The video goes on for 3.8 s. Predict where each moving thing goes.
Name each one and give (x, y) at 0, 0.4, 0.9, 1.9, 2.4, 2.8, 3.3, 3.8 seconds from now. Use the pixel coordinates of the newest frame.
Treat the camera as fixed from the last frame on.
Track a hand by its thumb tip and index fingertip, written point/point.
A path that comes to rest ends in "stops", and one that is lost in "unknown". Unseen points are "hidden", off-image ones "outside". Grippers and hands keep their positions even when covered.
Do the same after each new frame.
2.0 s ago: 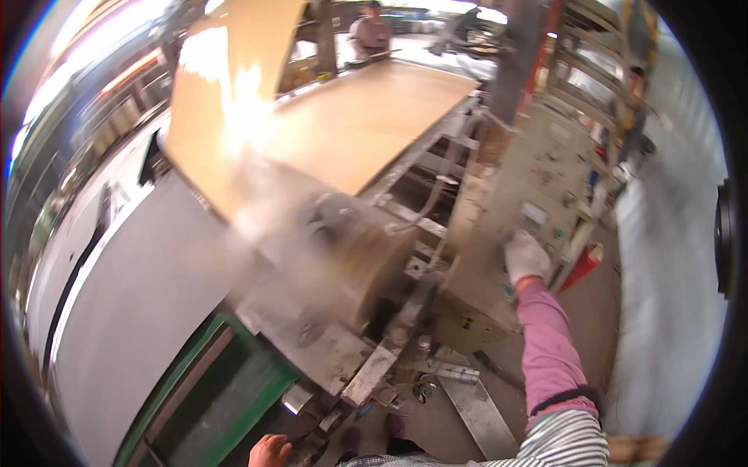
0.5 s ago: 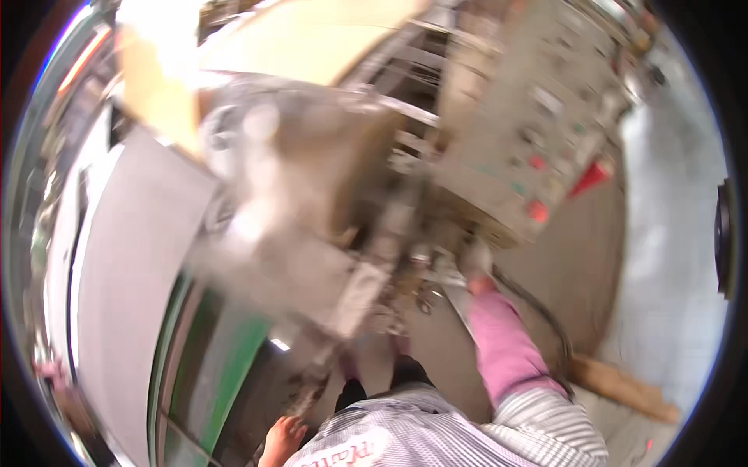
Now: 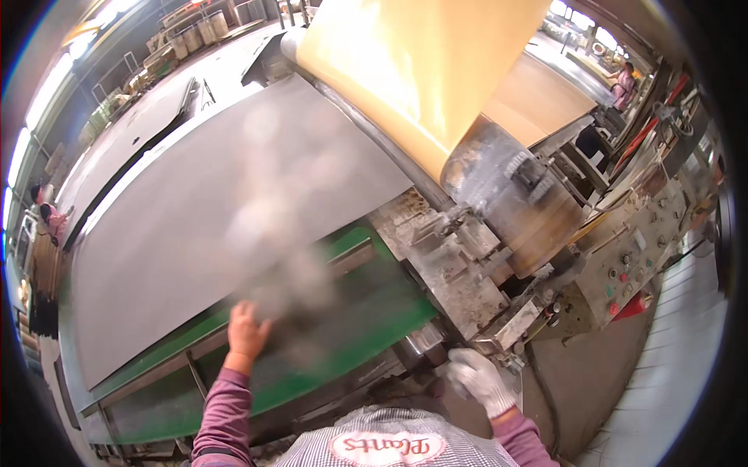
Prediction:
large gray sheet: (222, 210) (239, 205) (220, 209) (223, 201) (223, 201) hidden hidden hidden
left hand: (266, 326)/(256, 306) (209, 311)/(213, 285) (185, 321)/(184, 297) (550, 430)/(561, 408) (676, 265)/(681, 242) (672, 220)/(675, 200) (663, 158)/(653, 144) (635, 160)/(624, 164)
right hand: (454, 366)/(451, 360) (381, 212)/(384, 214) (354, 219)/(364, 214) outside (608, 446)/(603, 453) (612, 445)/(610, 450) (665, 217)/(666, 206) (651, 209)/(649, 195)

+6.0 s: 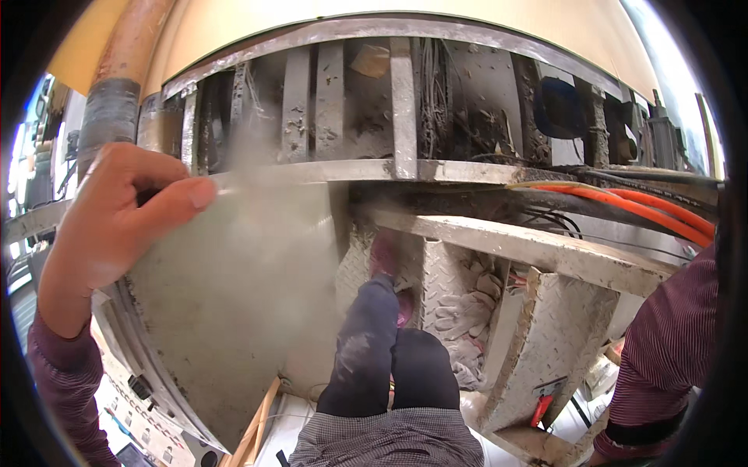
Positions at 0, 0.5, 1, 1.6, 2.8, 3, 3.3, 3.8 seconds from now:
tan paper-faced laminated sheet: (467, 12) (467, 12) (467, 12) (467, 12) outside outside outside outside
left hand: (200, 191)/(171, 213) (255, 197)/(210, 204) (214, 242)/(204, 183) (222, 259)/(216, 209) (236, 47)/(241, 61) (237, 28)/(257, 53) (218, 3)/(236, 8) outside

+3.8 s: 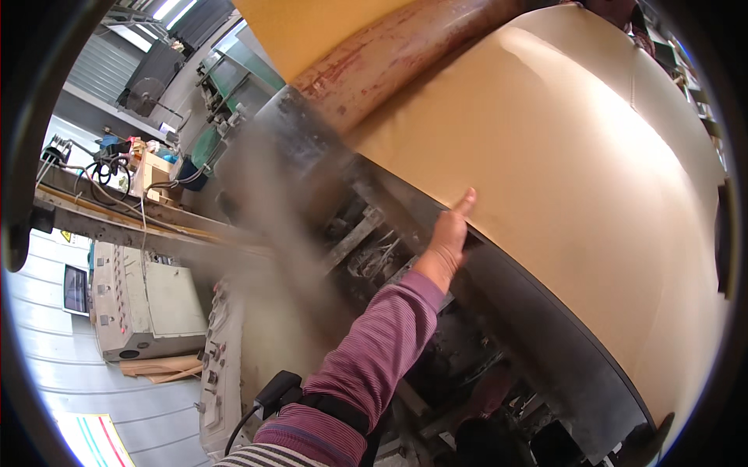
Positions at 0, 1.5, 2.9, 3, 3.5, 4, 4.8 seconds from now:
long glossy yellow-brown paper web: (310, 29) (310, 29) (299, 28) (313, 30) (299, 53) (301, 55) (316, 32)
tan paper-faced laminated sheet: (584, 169) hidden (571, 208) (581, 207) (556, 191) (558, 179) (613, 130)
left hand: (471, 188)/(488, 198) (487, 440)/(496, 413) (438, 205)/(434, 213) (445, 199)/(447, 210) (430, 181)/(428, 189) (438, 180)/(435, 185) (433, 193)/(428, 196)

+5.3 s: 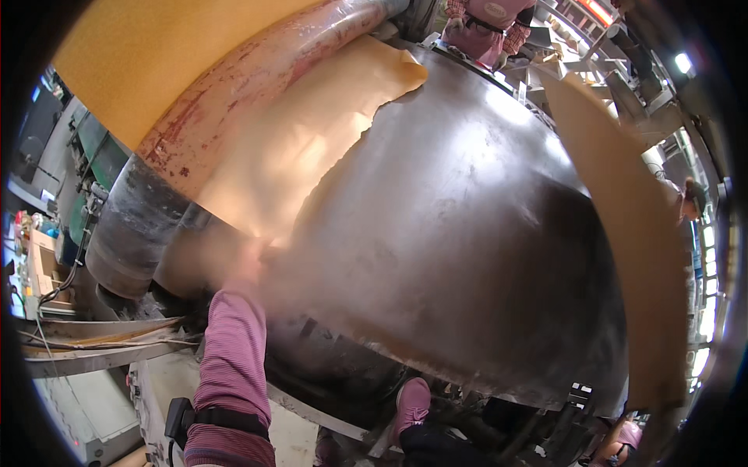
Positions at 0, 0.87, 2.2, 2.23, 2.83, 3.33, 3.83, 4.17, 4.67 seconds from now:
long glossy yellow-brown paper web: (158, 58) hidden hidden hidden hidden (222, 23) stops
left hand: (262, 236)/(262, 240) outside outside unknown
right hand: (642, 379)/(646, 375) outside/(470, 466) outside outside (214, 456)/(212, 445) (113, 365)/(117, 363) (82, 252)/(91, 238) (93, 193)/(103, 185) (158, 140)/(159, 141)

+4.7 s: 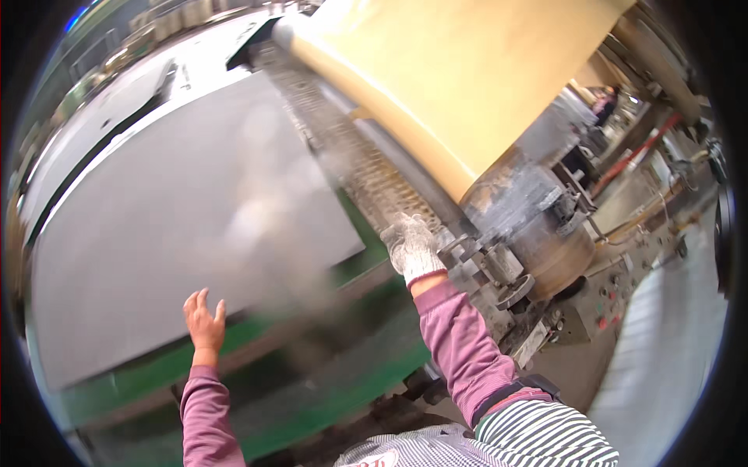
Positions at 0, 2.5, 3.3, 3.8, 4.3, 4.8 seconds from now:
long glossy yellow-brown paper web: (462, 76) (196, 62) (335, 103) (369, 89) (398, 112) (400, 115)
left hand: (221, 304)/(205, 291) (52, 214)/(59, 199) (169, 295)/(183, 293) (180, 329)/(187, 325) (130, 393)/(140, 391) (182, 446)/(270, 415)

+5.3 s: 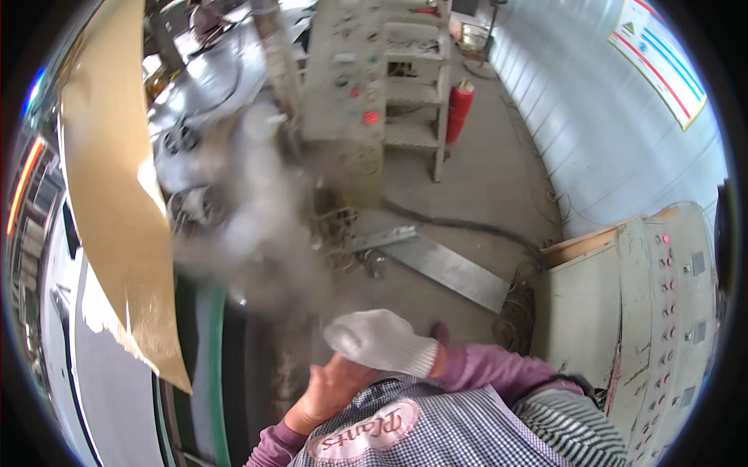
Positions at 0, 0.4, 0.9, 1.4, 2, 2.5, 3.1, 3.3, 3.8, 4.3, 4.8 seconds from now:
left hand: (307, 364)/(364, 338) (480, 262)/(467, 243) (443, 93)/(426, 91) (442, 107)/(435, 108) outside (320, 8)/(309, 19) (315, 8)/(301, 17) (313, 6)/(301, 19) (326, 5)/(310, 14) (327, 4)/(309, 12) (318, 5)/(307, 11)
right hand: (339, 350)/(334, 336) (516, 240)/(506, 236) (560, 176)/(557, 174) (525, 115)/(522, 118) (397, 19)/(392, 18) (348, 8)/(346, 7) (341, 11)/(339, 10) (343, 11)/(341, 10) (352, 36)/(357, 39) (311, 9)/(310, 12) (255, 41)/(249, 48)

